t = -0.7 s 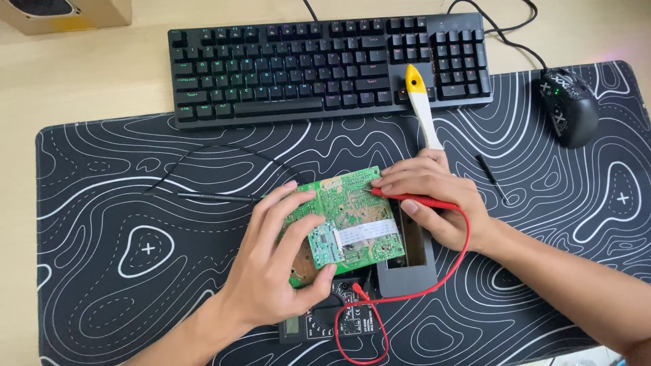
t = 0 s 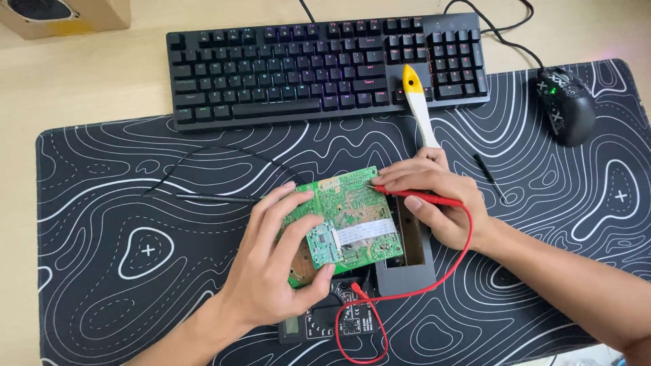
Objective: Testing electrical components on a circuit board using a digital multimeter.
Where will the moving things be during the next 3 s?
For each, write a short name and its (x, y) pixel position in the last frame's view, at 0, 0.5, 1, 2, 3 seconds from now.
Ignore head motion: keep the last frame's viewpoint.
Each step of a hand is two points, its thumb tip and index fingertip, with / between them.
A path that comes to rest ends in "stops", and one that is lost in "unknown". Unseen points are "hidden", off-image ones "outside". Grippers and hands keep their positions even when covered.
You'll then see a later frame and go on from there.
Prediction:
red multimeter test probe: (418, 195) (425, 194) (426, 196) (424, 197) (403, 207)
right hand: (406, 199)/(388, 193) (414, 195)/(393, 190) (414, 196)/(395, 194) (413, 204)/(392, 195) (397, 210)/(386, 198)

